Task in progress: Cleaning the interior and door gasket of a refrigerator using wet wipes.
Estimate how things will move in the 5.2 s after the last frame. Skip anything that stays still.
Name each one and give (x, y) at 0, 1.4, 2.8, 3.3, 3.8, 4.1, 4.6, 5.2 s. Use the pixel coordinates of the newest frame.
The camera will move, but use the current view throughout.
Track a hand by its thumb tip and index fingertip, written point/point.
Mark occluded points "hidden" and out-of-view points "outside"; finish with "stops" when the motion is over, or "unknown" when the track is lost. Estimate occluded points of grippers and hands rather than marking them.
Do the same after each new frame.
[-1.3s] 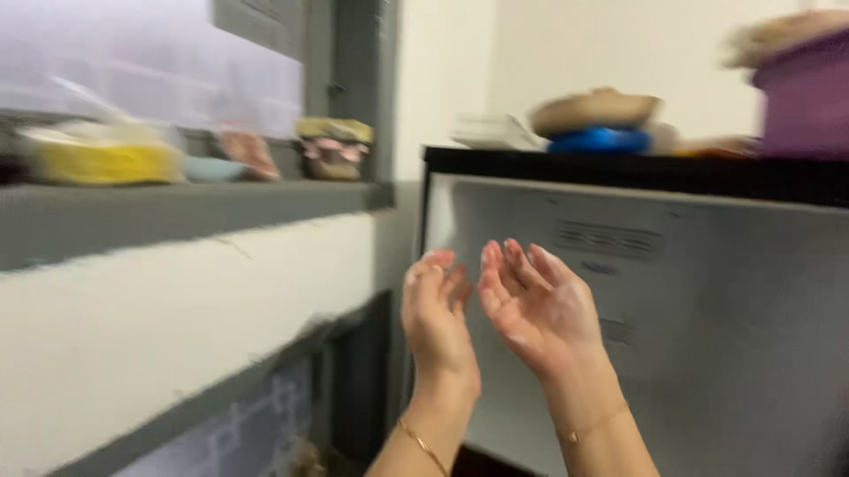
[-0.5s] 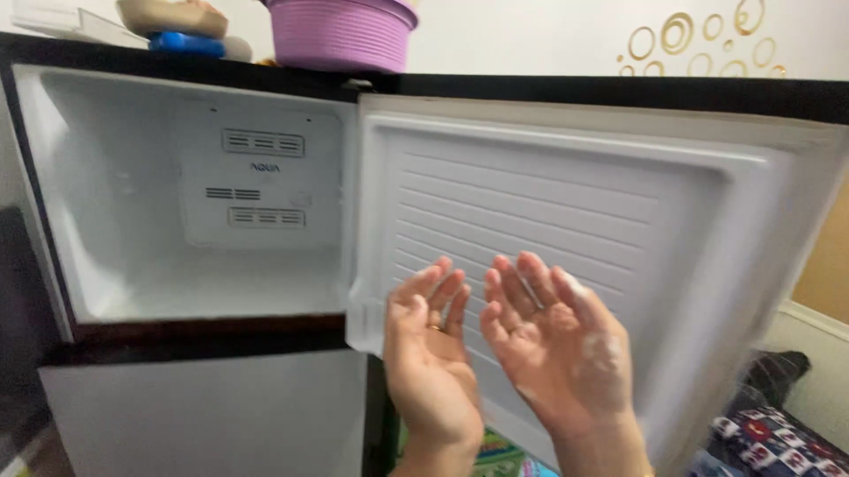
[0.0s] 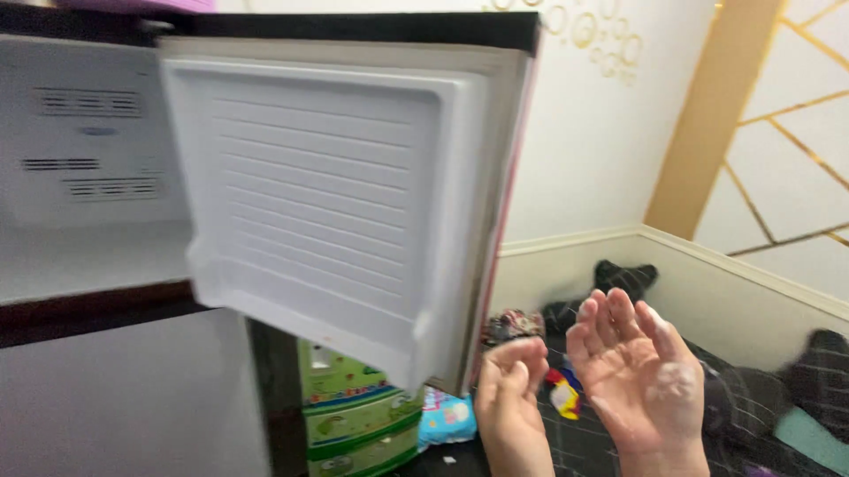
pink and white baby wipes pack: hidden (488, 283) (488, 283) (472, 307) (507, 266) (547, 239) (594, 207) (600, 219)
left hand: (516, 367)/(526, 347) (494, 254)/(495, 249) (417, 341)/(424, 341) (421, 336)/(422, 339) (459, 328)/(448, 326) (494, 294)/(495, 298) (522, 241)/(523, 249) (587, 226)/(575, 229)
right hand: (649, 309)/(619, 298) (532, 243)/(522, 242) (436, 344)/(435, 332) (435, 321)/(437, 315) (474, 293)/(472, 297) (501, 278)/(493, 263) (550, 262)/(544, 244) (589, 209)/(586, 203)

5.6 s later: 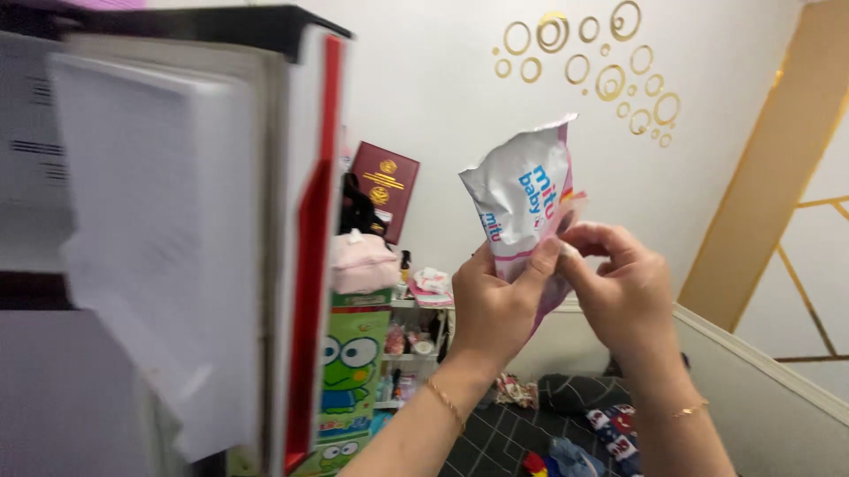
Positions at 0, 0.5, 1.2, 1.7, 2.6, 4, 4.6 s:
pink and white baby wipes pack: (527, 219) outside outside outside outside stops
left hand: (551, 243)/(543, 234) outside/(5, 244) outside outside outside outside outside
right hand: (560, 248)/(566, 238) outside/(44, 246) outside outside outside outside (17, 199)/(5, 206)

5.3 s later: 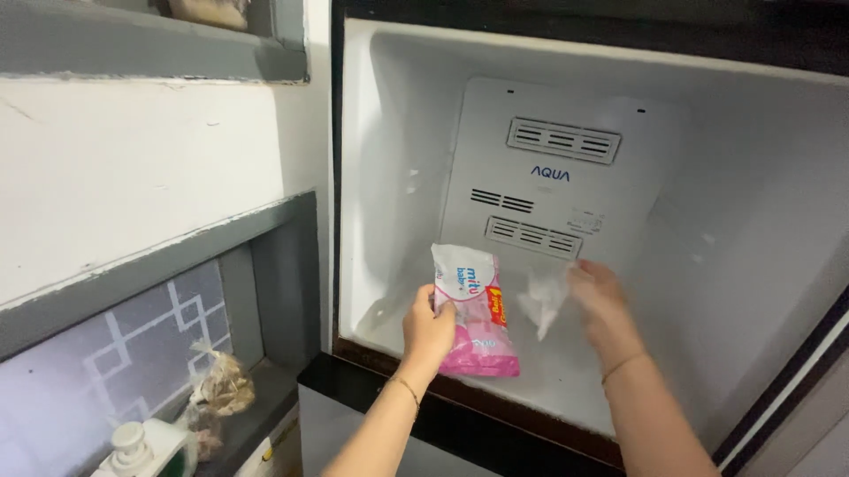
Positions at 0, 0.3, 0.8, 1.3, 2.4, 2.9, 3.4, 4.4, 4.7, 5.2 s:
pink and white baby wipes pack: (474, 311) (483, 307) (330, 312) outside outside outside hidden hidden hidden hidden
white wet wipe: (544, 297) (577, 353) (577, 353) (577, 353) (577, 353) (577, 353) (577, 353) (519, 299) (530, 295) (506, 313)
left hand: (449, 303)/(439, 289) (458, 294)/(453, 284) (333, 297)/(323, 273) outside outside outside (478, 307)/(488, 295) (506, 277)/(511, 291) (499, 283)/(510, 286) (486, 278)/(489, 291)
right hand: (572, 267)/(569, 259) (501, 291)/(501, 285) (366, 312)/(359, 302) outside outside (98, 421)/(83, 415) (541, 325)/(553, 300) (543, 316)/(542, 332) (575, 297)/(564, 316) (544, 318)/(537, 312)

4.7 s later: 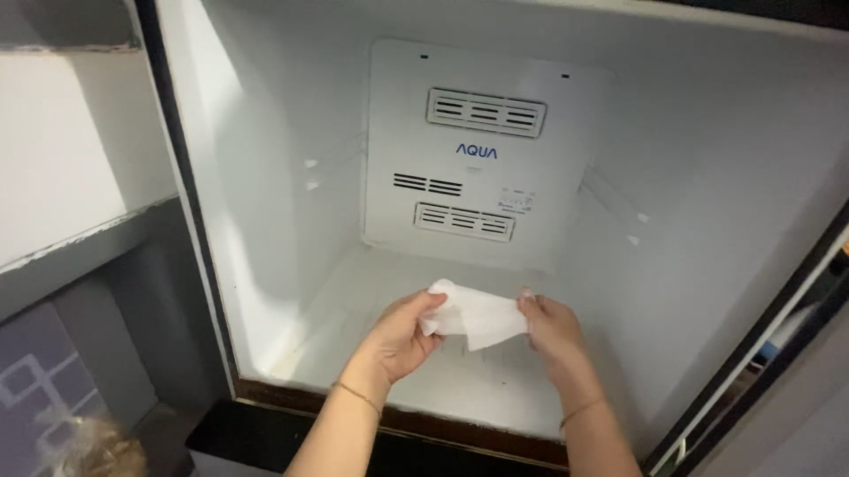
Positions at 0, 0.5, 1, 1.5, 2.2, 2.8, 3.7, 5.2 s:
white wet wipe: (476, 315) (452, 337) (443, 357) (453, 368) (519, 288) hidden hidden (436, 332)
left hand: (437, 292)/(449, 290) (422, 293)/(426, 302) (387, 307)/(385, 308) (379, 307)/(378, 303) (386, 313)/(384, 313) (368, 301)/(367, 296) (461, 302)/(464, 302) (390, 285)/(392, 287)
right hand: (521, 293)/(510, 312) (491, 326)/(481, 315) (477, 355)/(474, 310) (464, 357)/(472, 335) (496, 295)/(515, 286) (412, 286)/(424, 283) (531, 344)/(540, 332) (454, 294)/(425, 307)

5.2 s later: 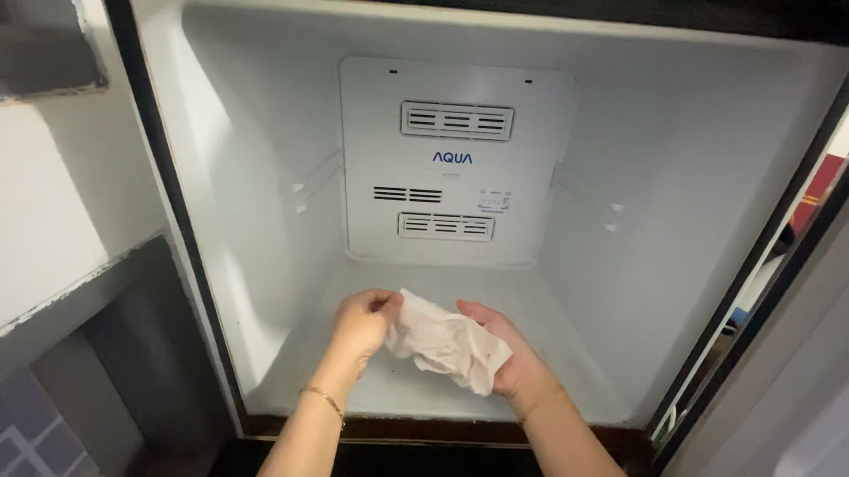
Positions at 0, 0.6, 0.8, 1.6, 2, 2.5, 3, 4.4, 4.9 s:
white wet wipe: (446, 341) (492, 318) (531, 313) (247, 395) (359, 372) (486, 346) hidden hidden hidden
left hand: (397, 298)/(398, 300) (495, 328)/(502, 333) (426, 276)/(433, 282) (277, 303)/(301, 304) (329, 299)/(348, 305) (464, 337)/(464, 330) (378, 304)/(381, 285) (333, 305)/(342, 296) (327, 319)/(340, 307)
right hand: (462, 301)/(434, 317) (508, 307)/(492, 308) (530, 324)/(532, 310) (267, 412)/(257, 396) (386, 430)/(357, 408) (496, 324)/(475, 322) (525, 390)/(500, 346) (332, 335)/(329, 341) (358, 267)/(365, 273)

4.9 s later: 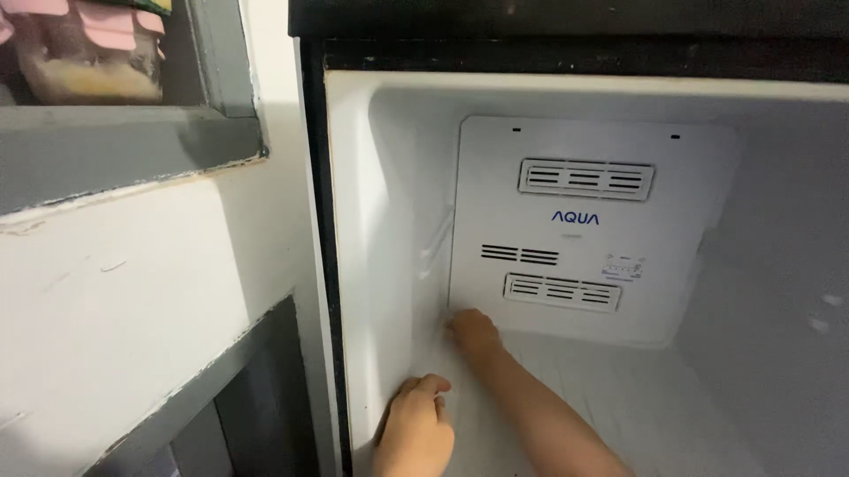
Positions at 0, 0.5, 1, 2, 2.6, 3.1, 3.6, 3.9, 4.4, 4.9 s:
white wet wipe: hidden hidden hidden hidden (553, 445) (539, 451) (526, 449) (532, 401) hidden hidden
left hand: (433, 400)/(445, 385) (484, 396)/(494, 390) (486, 400)/(497, 384) (502, 435)/(508, 415) (498, 468)/(488, 440) (495, 468)/(489, 441) (498, 473)/(484, 444) (505, 472)/(478, 424) (449, 442)/(461, 407) (467, 415)/(470, 391)
right hand: (453, 329)/(460, 336) (608, 358)/(610, 356) (501, 374)/(506, 376) (574, 439)/(551, 431) (573, 461)/(557, 423) (554, 461)/(545, 447) (550, 463)/(533, 453) (549, 411)/(533, 391) (513, 458)/(490, 430) (454, 442)/(459, 427)

